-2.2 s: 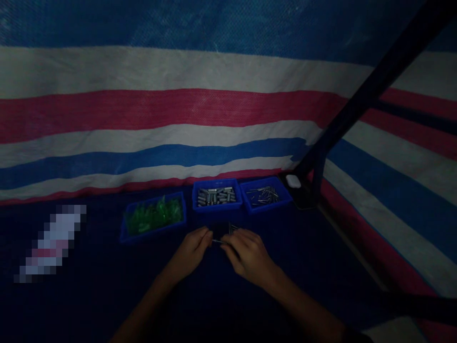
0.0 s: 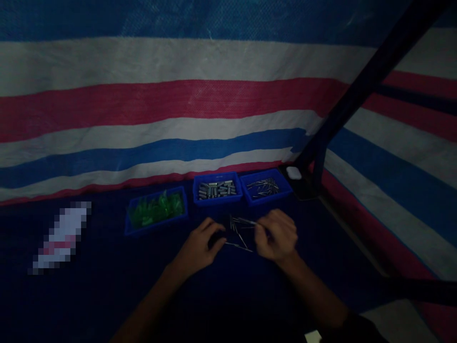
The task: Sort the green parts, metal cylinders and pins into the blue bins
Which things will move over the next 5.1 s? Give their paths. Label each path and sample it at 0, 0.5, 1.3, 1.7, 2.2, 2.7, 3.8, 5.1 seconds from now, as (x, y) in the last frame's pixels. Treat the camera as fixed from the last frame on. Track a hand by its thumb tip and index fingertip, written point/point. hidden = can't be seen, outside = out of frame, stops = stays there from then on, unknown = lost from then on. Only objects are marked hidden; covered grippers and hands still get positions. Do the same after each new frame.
thin metal pin: hidden hidden hidden (218, 225) (222, 230) (252, 219) hidden hidden
thin metal pin: hidden hidden hidden hidden hidden (218, 230) (289, 201) hidden
left hand: (223, 238)/(226, 234) (215, 223)/(215, 235) (222, 233)/(225, 229) (214, 230)/(217, 226) (216, 228)/(218, 235) (219, 236)/(217, 234) (239, 246)/(235, 239) (227, 249)/(227, 244)
right hand: (255, 221)/(253, 223) (224, 233)/(223, 228) (251, 207)/(257, 190) (237, 218)/(238, 202) (227, 232)/(225, 224) (265, 214)/(261, 219) (298, 200)/(293, 201) (265, 202)/(265, 194)

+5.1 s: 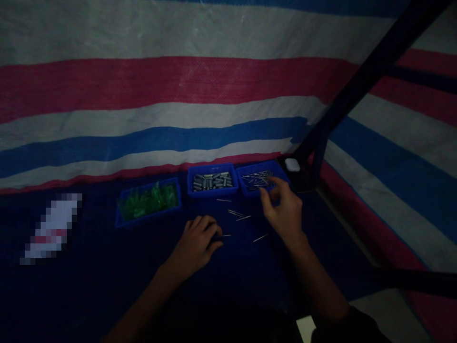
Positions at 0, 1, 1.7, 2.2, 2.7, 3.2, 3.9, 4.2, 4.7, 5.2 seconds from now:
thin metal pin: hidden hidden hidden (234, 223) (220, 215) (221, 221) hidden hidden hidden hidden
thin metal pin: hidden hidden hidden (235, 216) (235, 216) (235, 216) (235, 216) (230, 215) (226, 209) (268, 180)
left hand: (221, 241)/(221, 236) (221, 211)/(220, 204) (216, 214)/(219, 224) (227, 220)/(227, 221) (212, 206)/(213, 218) (218, 211)/(216, 225) (226, 215)/(227, 216) (225, 216)/(226, 216) (219, 207)/(221, 211) (243, 223)/(243, 218)
right hand: (260, 195)/(261, 187) (266, 191)/(268, 184) (233, 217)/(232, 219) (257, 194)/(267, 181) (227, 220)/(226, 210) (228, 224)/(226, 220) (263, 190)/(263, 182) (236, 210)/(231, 205) (234, 214)/(229, 210) (265, 185)/(267, 181)

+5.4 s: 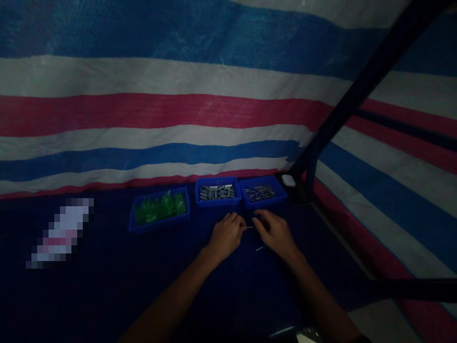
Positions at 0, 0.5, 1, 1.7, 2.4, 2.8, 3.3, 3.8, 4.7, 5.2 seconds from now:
blue plastic bin: (218, 191) (218, 191) (218, 191) (218, 191) (218, 191) (218, 191) (216, 202) (204, 272) (219, 216) (218, 217)
blue plastic bin: (262, 191) (262, 191) (262, 191) (262, 191) (262, 191) (264, 197) (270, 210) (268, 210) (261, 204) (263, 208)
thin metal pin: (249, 227) (264, 207) hidden hidden hidden hidden hidden hidden hidden hidden
thin metal pin: (260, 249) (260, 249) (244, 239) hidden hidden hidden hidden hidden hidden hidden
left hand: (244, 225)/(244, 227) (253, 231)/(251, 229) (242, 242)/(244, 241) (221, 235)/(219, 222) (222, 239)/(226, 231) (225, 226)/(223, 211) (226, 228)/(221, 212) (214, 309)/(203, 292) (207, 225)/(205, 219) (211, 212)/(198, 200)
right hand: (255, 218)/(254, 213) (272, 213)/(271, 217) (249, 225)/(246, 217) (263, 201)/(264, 198) (240, 211)/(246, 197) (258, 208)/(260, 217) (286, 223)/(284, 219) (292, 213)/(289, 208) (280, 207)/(279, 199) (281, 212)/(279, 203)

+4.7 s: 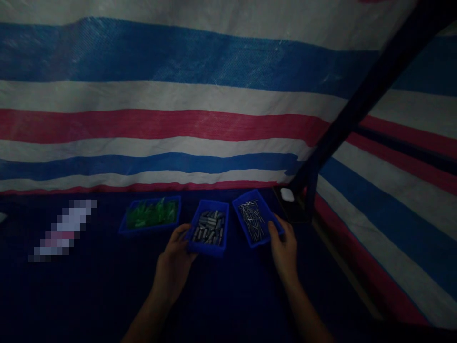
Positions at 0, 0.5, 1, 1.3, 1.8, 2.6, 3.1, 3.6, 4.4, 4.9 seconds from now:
blue plastic bin: (209, 228) (210, 228) (213, 223) (217, 223) (222, 219) (224, 220) (223, 221) (208, 238) (182, 249) (208, 192)
blue plastic bin: (256, 218) (256, 223) (250, 221) (252, 226) (251, 225) (250, 222) (255, 219) (255, 222) (249, 231) (266, 200)
left hand: (192, 236)/(193, 230) (200, 223)/(191, 209) (203, 223)/(202, 211) (213, 225)/(210, 211) (229, 230)/(223, 215) (232, 247)/(229, 227) (230, 252)/(211, 218) (199, 271)/(194, 233) (176, 280)/(165, 244) (200, 192)/(197, 187)
right hand: (272, 224)/(272, 215) (271, 230)/(272, 219) (258, 230)/(262, 218) (257, 237)/(264, 225) (247, 241)/(256, 226) (246, 238)/(251, 225) (252, 235)/(256, 222) (262, 245)/(259, 230) (263, 252)/(255, 241) (286, 203)/(285, 192)

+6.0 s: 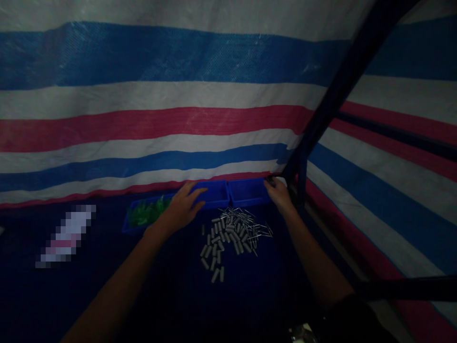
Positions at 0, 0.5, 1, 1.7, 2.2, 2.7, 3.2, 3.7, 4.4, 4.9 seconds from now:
blue plastic bin: (146, 214) (152, 213) (139, 232) hidden hidden (158, 202) (162, 199) (158, 208) (159, 209) (154, 226)
blue plastic bin: (250, 191) (248, 193) (248, 193) (248, 193) (248, 193) (251, 192) (251, 191) (252, 197) (251, 196) (251, 205)
left hand: (199, 202)/(202, 192) (140, 231)/(132, 195) (148, 251)/(148, 208) unknown
right hand: (265, 183)/(265, 180) (282, 222)/(280, 220) (180, 276)/(202, 240) (196, 267)/(203, 243) (241, 227)/(247, 215) (228, 187)/(235, 183) (229, 191)/(232, 187) (229, 196)/(232, 193) (226, 195)/(230, 192) (209, 214)/(209, 208)

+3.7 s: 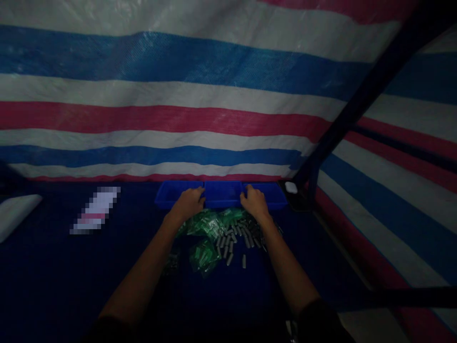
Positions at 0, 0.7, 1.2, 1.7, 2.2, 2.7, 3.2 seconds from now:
blue plastic bin: (179, 194) (180, 196) (179, 208) stops
small green parts packet: hidden hidden hidden (205, 208) (207, 203) (219, 209) (189, 199)
right hand: (244, 193)/(246, 190) (241, 191)/(243, 189) (227, 205)/(226, 199) (211, 207)/(208, 206) (218, 207)/(213, 206) (227, 208)/(220, 202) (274, 186)/(271, 176)

